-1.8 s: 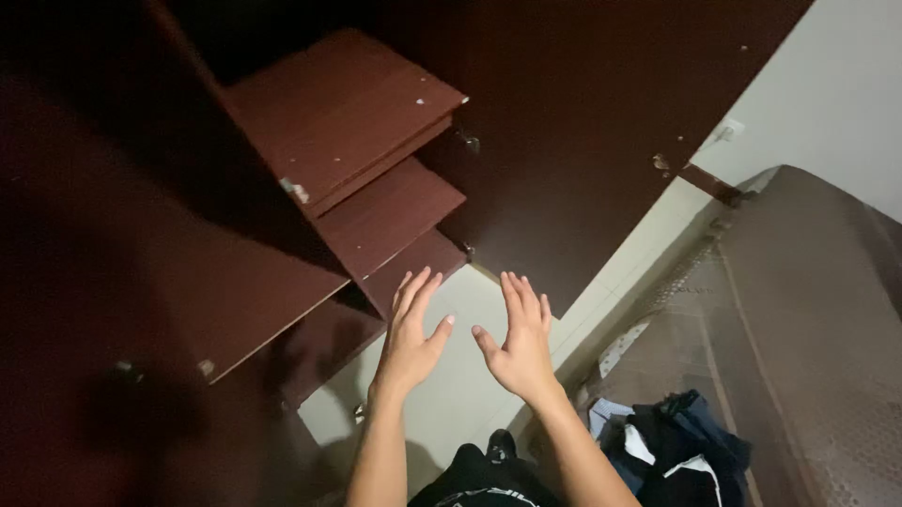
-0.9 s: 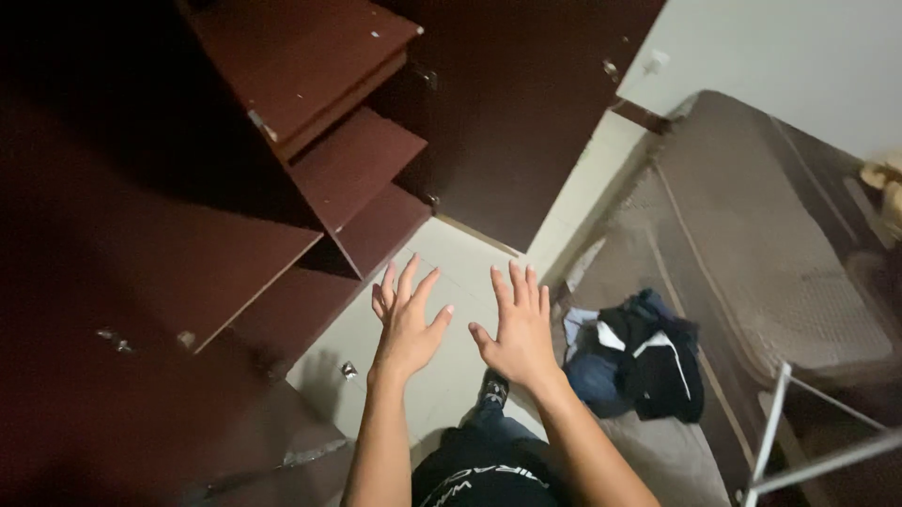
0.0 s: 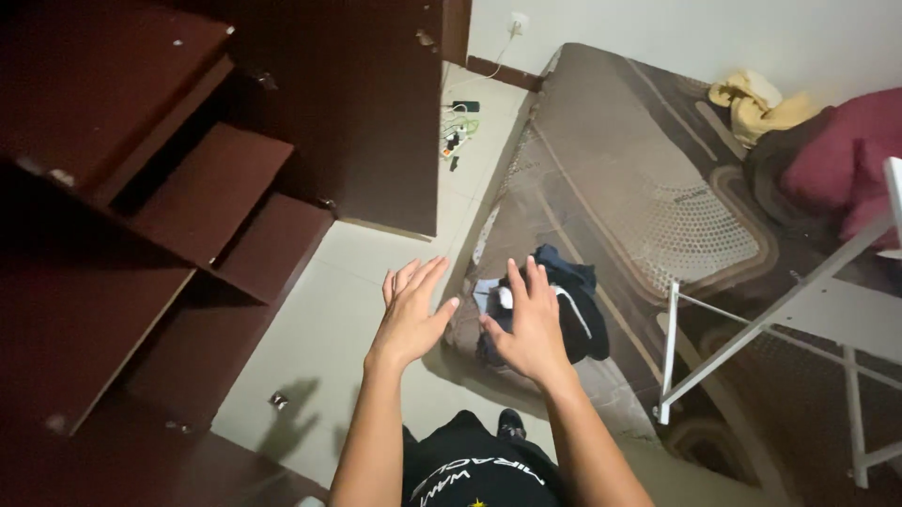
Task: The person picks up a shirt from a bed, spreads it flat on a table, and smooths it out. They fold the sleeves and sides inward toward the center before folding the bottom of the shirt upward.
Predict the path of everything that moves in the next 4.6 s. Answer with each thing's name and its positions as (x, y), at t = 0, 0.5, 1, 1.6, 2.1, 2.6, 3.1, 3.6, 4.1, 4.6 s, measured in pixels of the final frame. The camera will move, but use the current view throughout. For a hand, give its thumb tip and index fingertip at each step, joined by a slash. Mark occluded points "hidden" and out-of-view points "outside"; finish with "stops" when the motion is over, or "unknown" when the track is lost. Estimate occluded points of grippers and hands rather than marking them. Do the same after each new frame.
black T-shirt with white sleeve panels: (575, 321) (575, 321) (575, 321) (575, 321) (575, 321) (575, 321) (562, 256) (586, 255) (659, 268) (746, 319)
left hand: (454, 305)/(444, 261) (535, 304)/(526, 263) (536, 316)/(521, 272) (532, 311)/(523, 270) (545, 292)/(543, 260) (554, 293)/(554, 279) (559, 292)/(558, 287) (583, 296)/(585, 295) (586, 316)/(563, 271) (629, 284)/(607, 282)
right hand: (483, 320)/(513, 261) (559, 313)/(589, 260) (571, 326)/(598, 284) (569, 326)/(597, 285) (570, 318)/(595, 286) (559, 303)/(572, 274) (565, 314)/(559, 291) (541, 317)/(557, 282) (601, 291)/(630, 250) (683, 335)/(749, 307)

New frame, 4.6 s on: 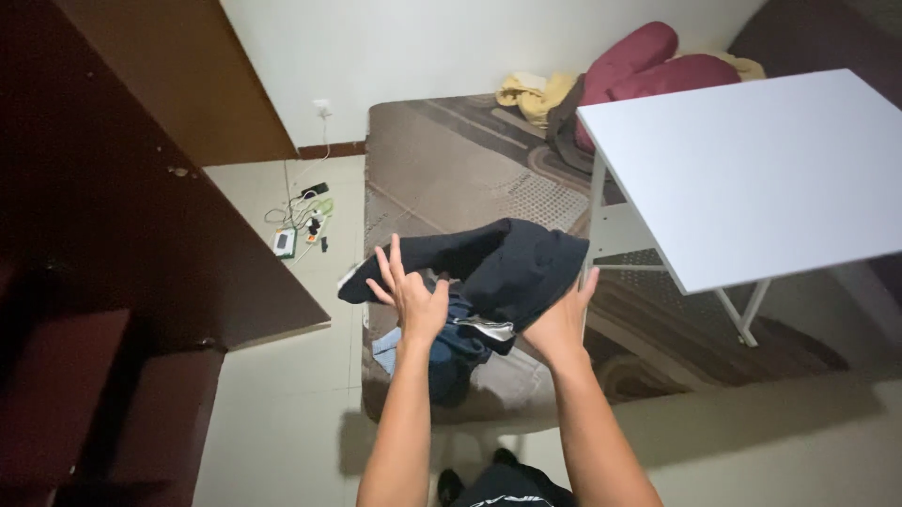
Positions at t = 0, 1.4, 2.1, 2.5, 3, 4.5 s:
black T-shirt with white sleeve panels: (496, 273) (640, 323) (679, 298) (658, 284) (656, 282) (682, 262)
left hand: (447, 279)/(430, 286) (702, 325)/(672, 330) (758, 260)/(725, 231) (697, 235)/(692, 206) (741, 245)/(722, 207) (754, 227)/(750, 183)
right hand: (499, 301)/(534, 253) (728, 306)/(741, 266) (796, 241)/(820, 197) (735, 214)/(777, 175) (706, 209)/(739, 181) (752, 210)/(763, 176)

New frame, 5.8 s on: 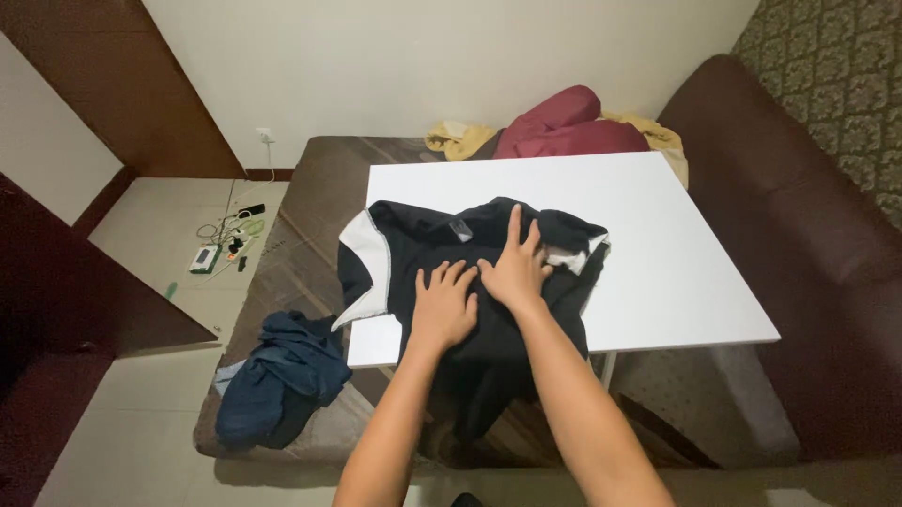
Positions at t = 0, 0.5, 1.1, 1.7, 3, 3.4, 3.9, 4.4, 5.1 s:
black T-shirt with white sleeve panels: (476, 293) (481, 289) (477, 298) (493, 298) (487, 305) (486, 301) (496, 294) (482, 283) (482, 270)
left hand: (473, 299)/(472, 269) (474, 299)/(466, 268) (476, 301)/(470, 267) (475, 303)/(474, 272) (457, 335)/(447, 297) (454, 309)/(443, 271) (467, 292)/(455, 261) (518, 277)/(482, 242) (502, 256)/(492, 220)
right hand: (481, 264)/(521, 206) (491, 260)/(510, 210) (482, 300)/(493, 265) (561, 313)/(593, 289) (505, 331)/(530, 298) (487, 306)/(472, 267) (472, 266)/(484, 229) (485, 233)/(500, 201) (521, 218)/(547, 193)

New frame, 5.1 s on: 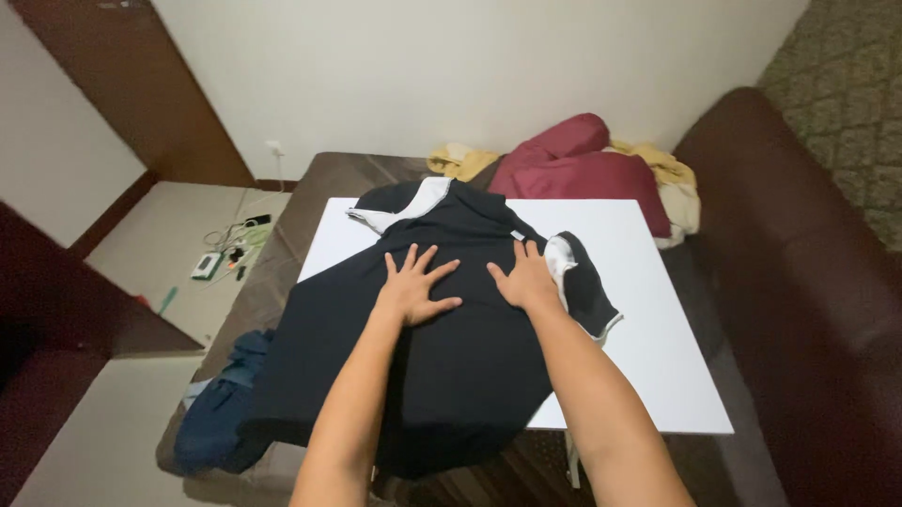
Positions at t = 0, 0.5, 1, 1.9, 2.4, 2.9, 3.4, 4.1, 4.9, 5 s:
black T-shirt with white sleeve panels: (440, 318) (461, 330) (446, 320) (468, 316) (477, 318) (467, 315) (467, 317) (485, 313) (463, 342) (461, 335)
left hand: (459, 306)/(456, 264) (466, 297)/(469, 267) (495, 316)/(476, 280) (502, 325)/(507, 283) (510, 350)/(500, 300) (535, 303)/(491, 272) (545, 310)/(501, 276) (554, 307)/(529, 261) (510, 353)/(470, 317) (469, 335)/(433, 311)
right hand: (488, 264)/(520, 237) (530, 288)/(568, 263) (493, 305)/(497, 269) (511, 318)/(550, 283) (571, 328)/(589, 282) (569, 312)/(578, 261) (559, 290)/(561, 244) (578, 295)/(607, 252) (518, 338)/(519, 287) (519, 340)/(519, 289)

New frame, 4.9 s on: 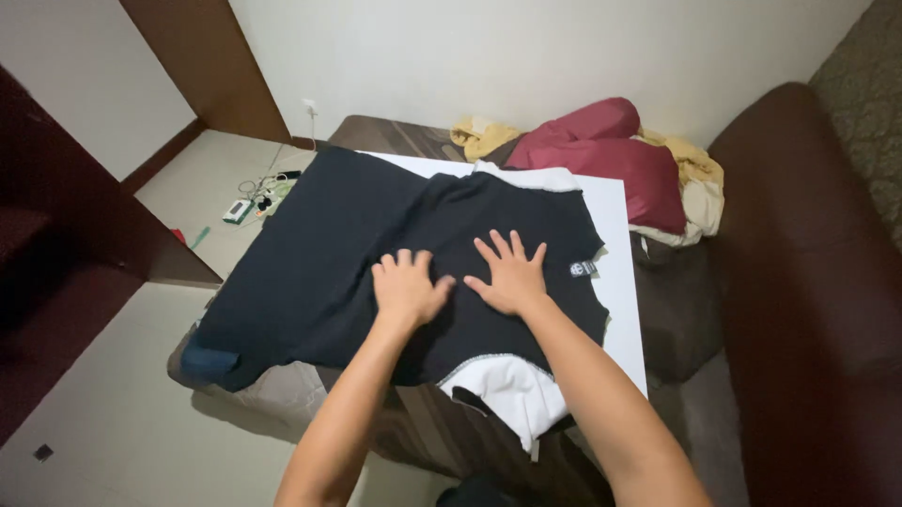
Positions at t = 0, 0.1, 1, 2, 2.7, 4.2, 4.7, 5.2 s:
black T-shirt with white sleeve panels: (416, 275) (416, 269) (429, 254) (419, 262) (420, 263) (429, 245) stops
left hand: (454, 290)/(428, 255) (422, 269)/(396, 244) (440, 253)/(417, 225) (469, 215)/(460, 187) (450, 205)/(437, 179) (483, 378)/(508, 325) (515, 388)/(504, 351) (461, 391)/(470, 378)
right hand: (467, 280)/(478, 235) (468, 282)/(479, 238) (487, 263)/(501, 222) (524, 218)/(546, 185) (516, 205)/(541, 177) (543, 379)/(556, 335) (522, 399)/(531, 345) (561, 392)/(561, 371)

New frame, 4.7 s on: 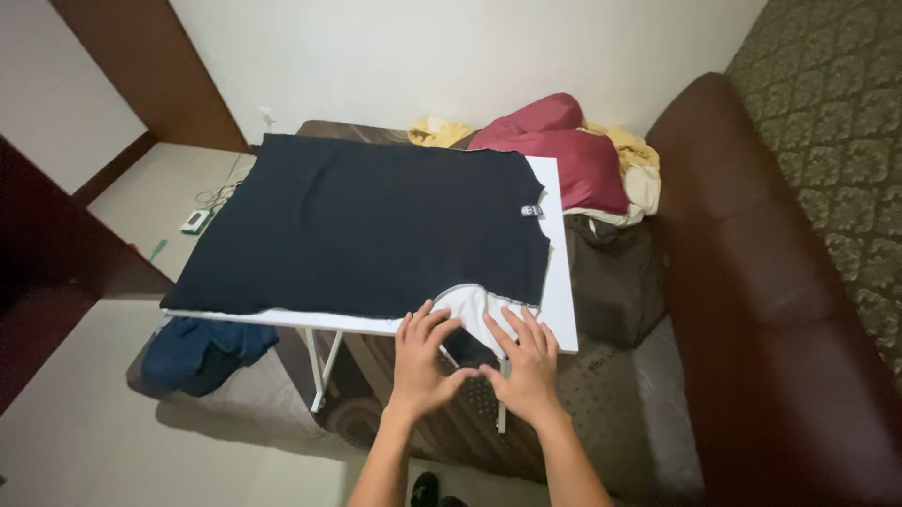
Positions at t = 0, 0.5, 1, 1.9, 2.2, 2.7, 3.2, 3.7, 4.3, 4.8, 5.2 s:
black T-shirt with white sleeve panels: (381, 232) (376, 230) (382, 232) (362, 228) (367, 236) (359, 240) (372, 239) stops
left hand: (472, 361)/(458, 326) (421, 371)/(428, 357) (420, 348)/(404, 328) (371, 325)/(376, 295) (369, 329)/(365, 314) (353, 330)/(347, 304) (349, 334)/(353, 322) (348, 339)/(351, 322) (319, 339)/(325, 324) (271, 330)/(272, 305) (277, 297)/(282, 267)
right hand: (480, 372)/(484, 318) (517, 361)/(515, 341) (492, 365)/(492, 367) (486, 331)/(500, 297) (482, 346)/(508, 328) (474, 335)/(489, 301) (432, 342)/(446, 315) (422, 340)/(413, 326) (431, 339)/(422, 325) (357, 345)/(381, 302) (273, 323)/(302, 280)

